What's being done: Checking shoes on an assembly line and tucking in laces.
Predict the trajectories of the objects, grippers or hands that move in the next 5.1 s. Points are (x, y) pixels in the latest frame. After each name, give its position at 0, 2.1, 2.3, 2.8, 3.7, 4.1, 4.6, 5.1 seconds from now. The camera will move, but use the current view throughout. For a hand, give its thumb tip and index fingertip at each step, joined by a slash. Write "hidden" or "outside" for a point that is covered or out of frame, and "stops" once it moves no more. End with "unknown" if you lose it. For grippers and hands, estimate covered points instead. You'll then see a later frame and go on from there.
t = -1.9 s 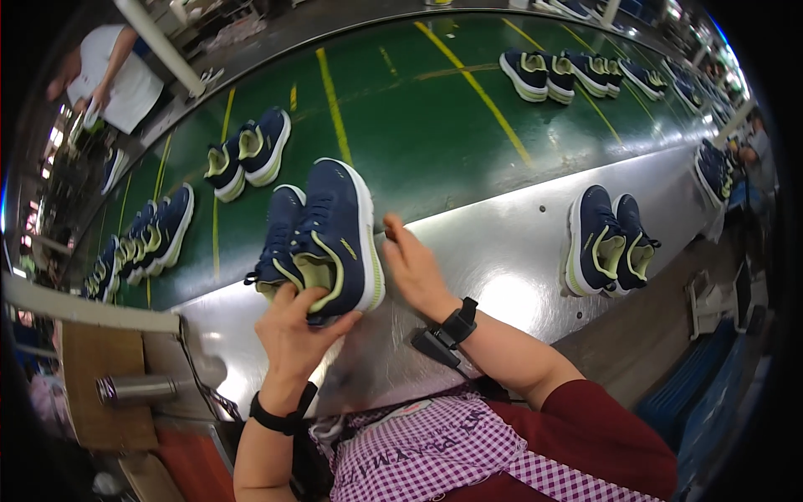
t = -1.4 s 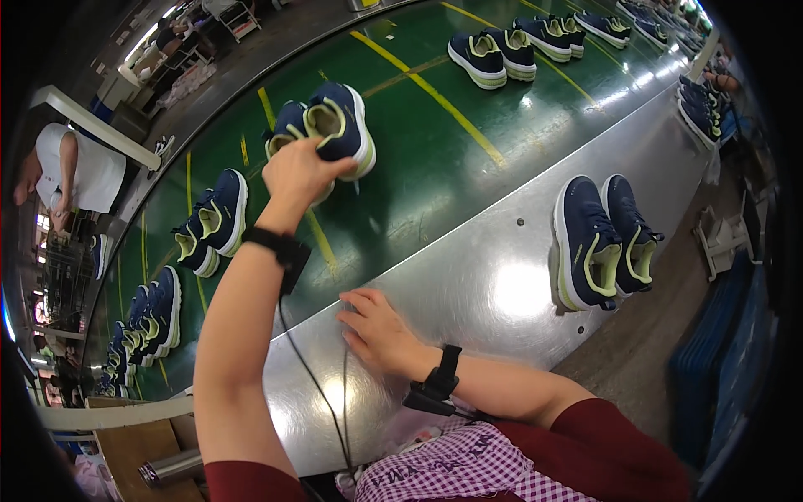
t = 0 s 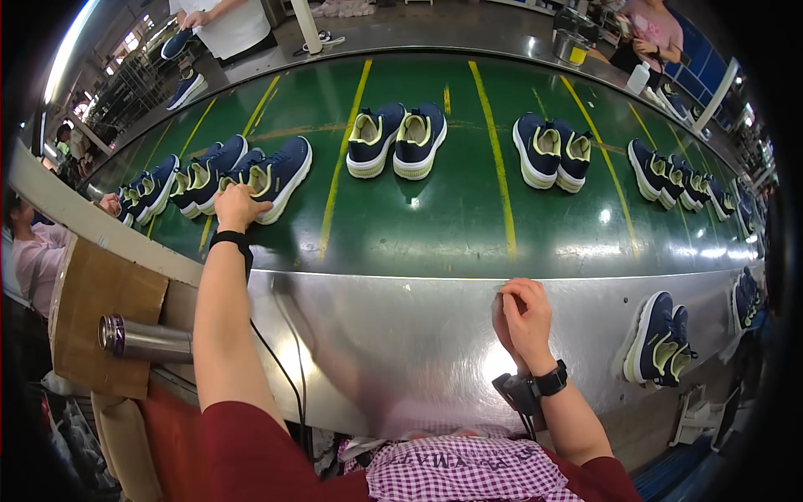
navy sneaker with lime lining: (281, 176) (406, 417) (411, 416) (411, 416) (415, 415) (404, 419) stops
navy sneaker with lime lining: (243, 171) (310, 363) stops
left hand: (269, 207)/(251, 192) (430, 452)/(367, 388) (432, 454)/(373, 393) (444, 461)/(375, 400) (413, 461)/(372, 399) (377, 433)/(371, 408) (375, 431)/(382, 415) (369, 435)/(384, 419)
right hand: (509, 296)/(506, 292) (442, 402)/(441, 386) (448, 440)/(447, 431) (456, 436)/(457, 434) (418, 463)/(446, 380) (414, 461)/(444, 384) (418, 456)/(443, 388) (417, 458)/(440, 381)

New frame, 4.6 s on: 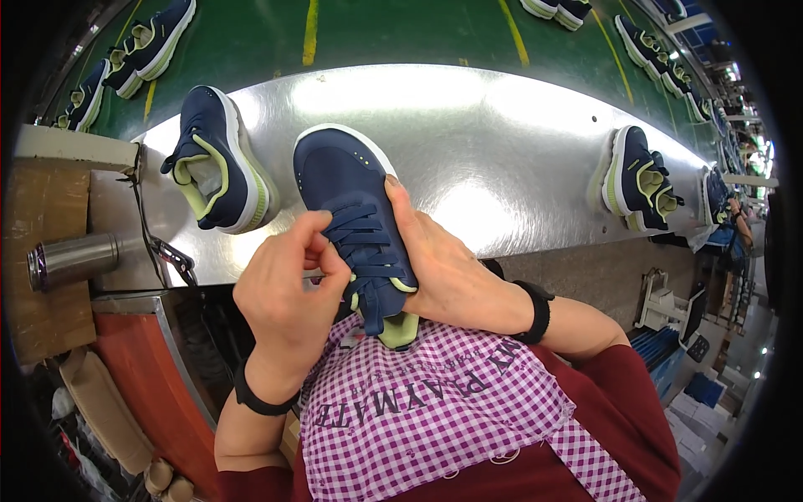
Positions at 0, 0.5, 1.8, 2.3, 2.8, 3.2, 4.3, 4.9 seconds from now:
navy sneaker with lime lining: (356, 230) (358, 230) (359, 229) (348, 234) (355, 234) (362, 235) (368, 233) (386, 224)
left hand: (319, 251)/(322, 216) (312, 259)/(325, 223) (330, 269)/(317, 230) (294, 207)/(252, 172) (336, 160)/(314, 137) (358, 169)/(320, 139) (365, 168)/(330, 132) (403, 166)/(362, 128)
right hand: (382, 289)/(400, 176) (382, 291)/(395, 172) (387, 289)/(395, 173) (382, 297)/(386, 177) (434, 288)/(429, 276) (437, 281)/(434, 276) (437, 264)/(428, 246) (431, 276)/(421, 260)

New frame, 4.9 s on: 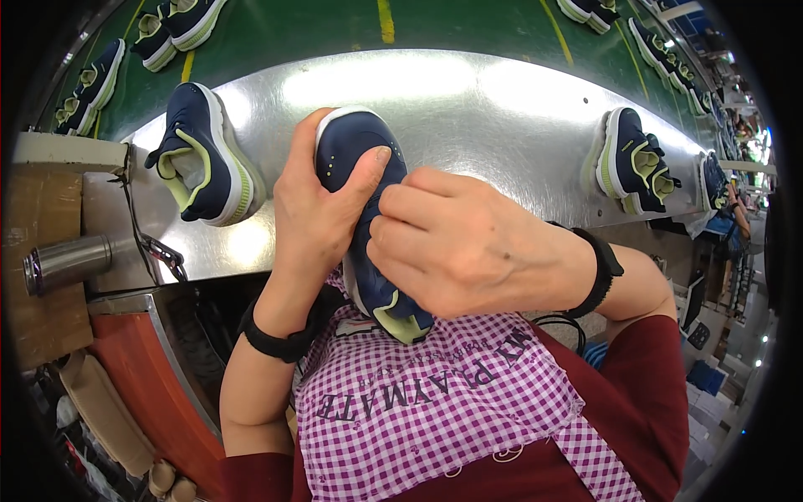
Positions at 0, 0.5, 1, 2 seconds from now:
navy sneaker with lime lining: (366, 211) (372, 216) (348, 223) hidden
left hand: (381, 150)/(340, 116) (396, 155)/(358, 114) (337, 158)/(316, 127) unknown
right hand: (413, 261)/(402, 246) (420, 253)/(404, 228) (425, 232)/(387, 215) (387, 205)/(386, 199)

